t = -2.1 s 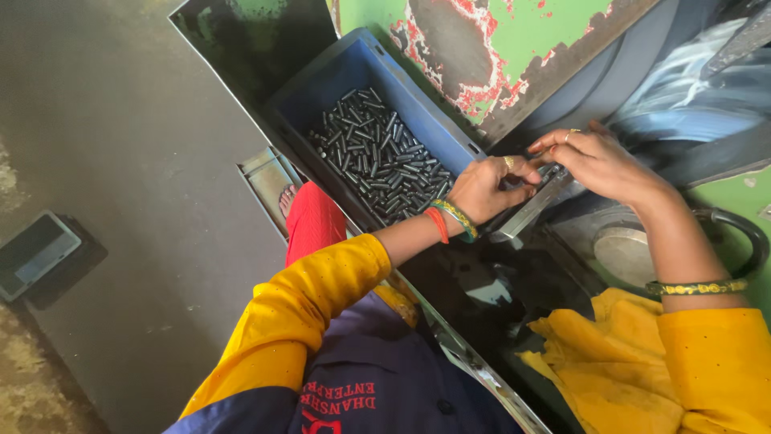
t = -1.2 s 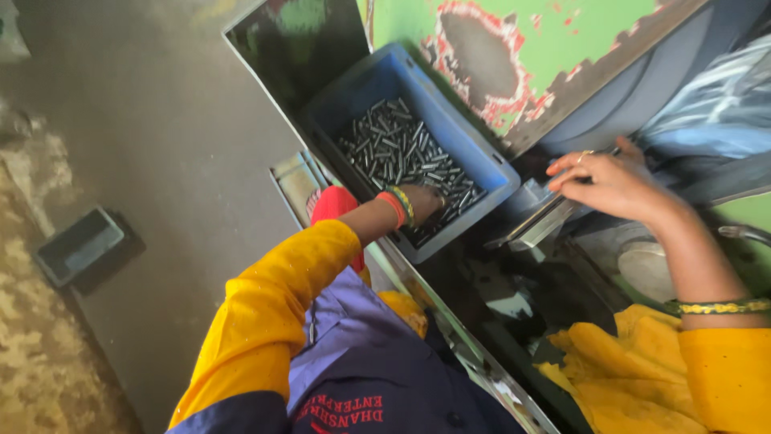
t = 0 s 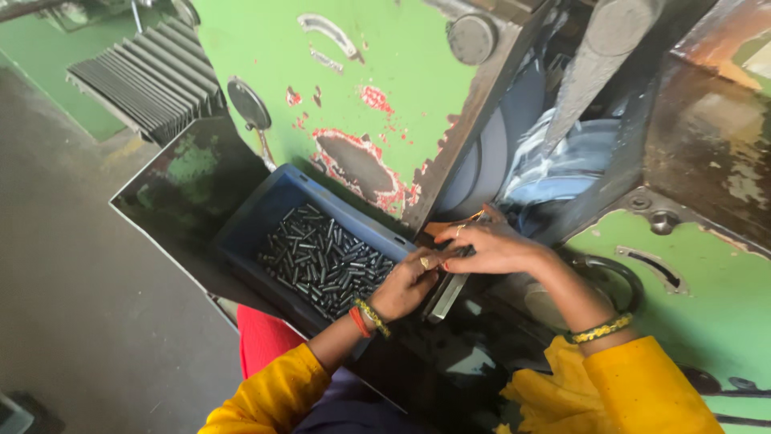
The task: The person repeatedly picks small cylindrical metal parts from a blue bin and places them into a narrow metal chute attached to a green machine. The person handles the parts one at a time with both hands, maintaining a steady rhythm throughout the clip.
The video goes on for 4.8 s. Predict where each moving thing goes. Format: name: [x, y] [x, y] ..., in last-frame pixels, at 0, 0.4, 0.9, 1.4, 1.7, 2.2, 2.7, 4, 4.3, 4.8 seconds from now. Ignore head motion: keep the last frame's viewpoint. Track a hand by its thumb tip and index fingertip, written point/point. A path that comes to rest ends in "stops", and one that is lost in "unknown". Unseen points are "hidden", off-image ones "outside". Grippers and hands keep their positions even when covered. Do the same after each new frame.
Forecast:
left hand: [438, 274]/[454, 253] [372, 296]/[367, 284] [347, 310]/[350, 306] [378, 275]/[381, 269] [451, 276]/[451, 265] [442, 267]/[449, 231] [353, 321]/[358, 309] [435, 264]/[445, 244] [368, 299]/[368, 290] [357, 308]/[359, 306]
right hand: [449, 267]/[438, 242] [457, 257]/[447, 247] [459, 253]/[451, 246] [464, 246]/[456, 244] [464, 248]/[455, 237] [454, 265]/[443, 235] [458, 255]/[449, 248] [449, 261]/[441, 238] [455, 258]/[443, 249] [455, 255]/[448, 249]

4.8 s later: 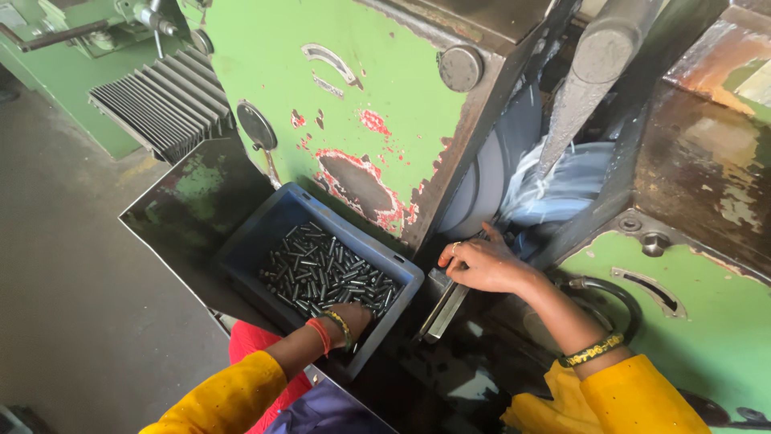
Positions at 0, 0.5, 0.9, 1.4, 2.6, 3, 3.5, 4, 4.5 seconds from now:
small cylindrical metal pin: hidden hidden hidden hidden [416, 277] [445, 290] hidden hidden hidden
left hand: [358, 324]/[360, 322] [369, 304]/[371, 298] [437, 299]/[435, 289] [382, 266]/[382, 262] [408, 282]/[406, 274] [437, 298]/[438, 287] [435, 287]/[452, 269] [358, 310]/[372, 293] [373, 289]/[372, 284]
right hand: [453, 274]/[446, 268] [456, 269]/[448, 266] [453, 260]/[446, 259] [452, 278]/[438, 268] [452, 269]/[444, 265] [453, 258]/[443, 260] [450, 285]/[440, 265] [450, 274]/[441, 267] [453, 269]/[445, 266]

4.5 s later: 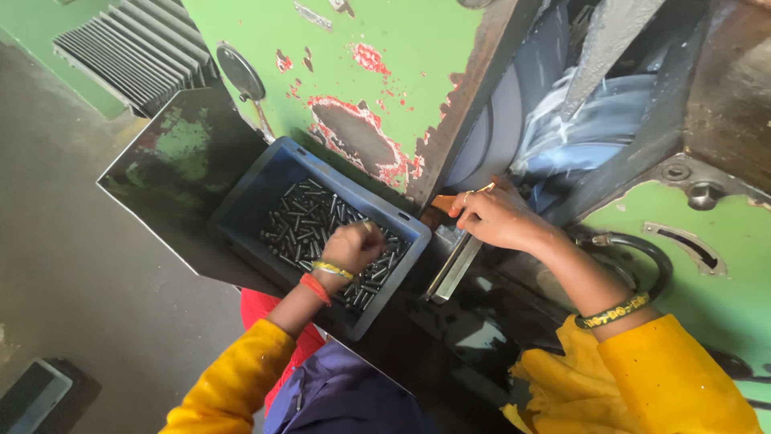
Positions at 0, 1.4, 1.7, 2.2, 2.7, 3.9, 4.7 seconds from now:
small cylindrical metal pin: hidden [375, 227] [427, 238] hidden hidden hidden hidden
left hand: [380, 246]/[379, 240] [372, 236]/[375, 230] [418, 238]/[416, 227] [444, 237]/[457, 227] [374, 268]/[387, 247] [437, 255]/[433, 247] [371, 242]/[370, 228]

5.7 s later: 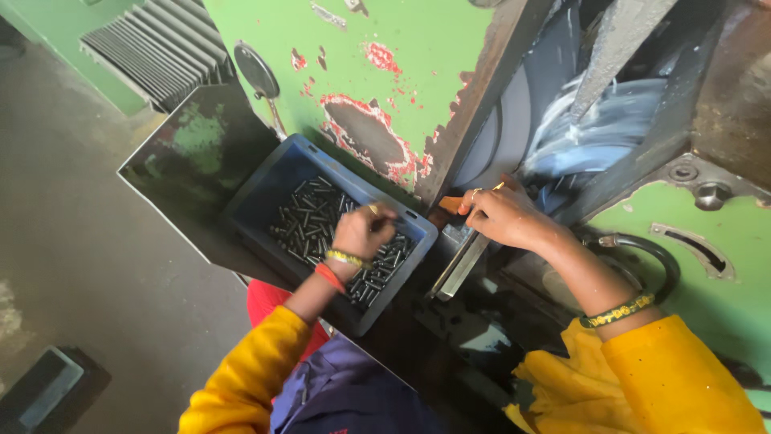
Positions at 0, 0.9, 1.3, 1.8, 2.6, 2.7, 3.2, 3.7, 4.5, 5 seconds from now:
left hand: [388, 227]/[390, 217] [379, 235]/[377, 226] [379, 245]/[386, 236] [428, 240]/[436, 226] [393, 223]/[395, 217] [390, 246]/[398, 236] [393, 255]/[403, 239] [370, 272]/[378, 265] [447, 239]/[463, 229] [361, 204]/[349, 199]
right hand: [476, 215]/[466, 213] [468, 230]/[458, 217] [465, 227]/[457, 217] [469, 219]/[464, 211] [468, 229]/[458, 216] [466, 229]/[457, 216] [468, 228]/[459, 216] [473, 223]/[463, 215] [461, 231]/[454, 208] [467, 228]/[460, 215]

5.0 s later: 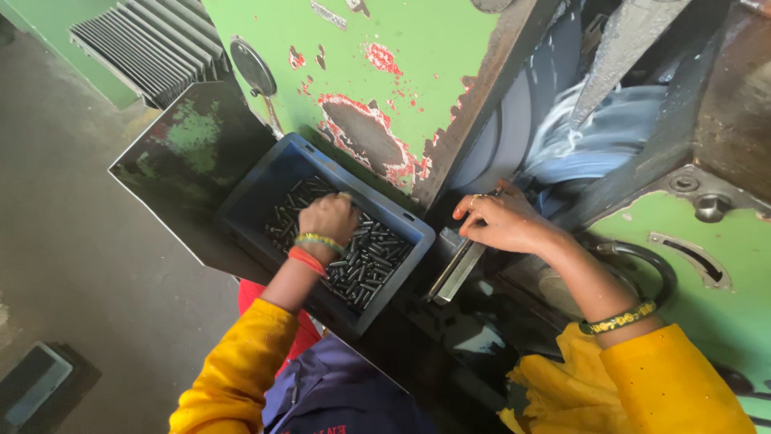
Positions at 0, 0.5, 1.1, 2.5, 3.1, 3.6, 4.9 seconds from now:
handful of small metal pins: hidden hidden hidden [360, 236] [425, 232] [359, 225] [370, 209]
left hand: [361, 207]/[348, 201] [361, 213]/[335, 190] [351, 210]/[348, 207] [361, 206]/[381, 211] [432, 217]/[440, 215] [355, 216]/[367, 211] [367, 192]/[377, 192]

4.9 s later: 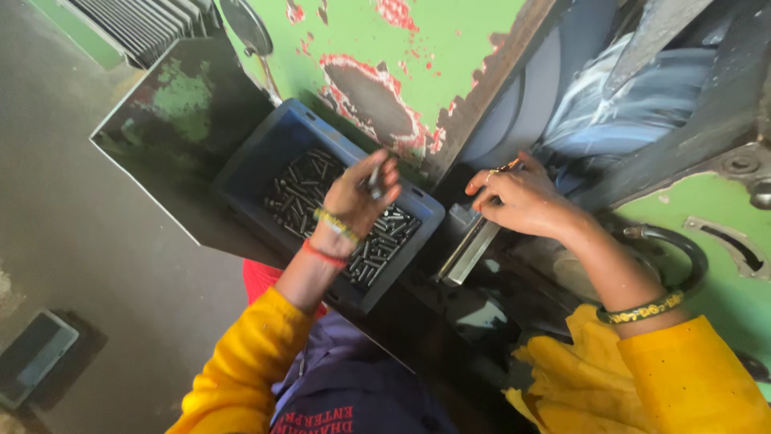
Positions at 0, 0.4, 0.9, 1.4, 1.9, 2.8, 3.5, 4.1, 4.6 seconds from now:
handful of small metal pins: [376, 182] [390, 214] [445, 225] [442, 216] [450, 225] [447, 218] [458, 227] hidden hidden
left hand: [373, 163]/[384, 164] [386, 206]/[392, 179] [470, 232]/[469, 221] [443, 228]/[450, 195] [452, 237]/[454, 206] [450, 233]/[454, 192] [464, 229]/[467, 224] [372, 174]/[364, 158] [351, 206]/[307, 175]
right hand: [486, 211]/[473, 194] [491, 196]/[479, 193] [489, 191]/[480, 187] [487, 210]/[475, 194] [495, 196]/[481, 191] [487, 208]/[476, 193] [491, 196]/[480, 191] [485, 214]/[474, 197] [483, 206]/[475, 192]

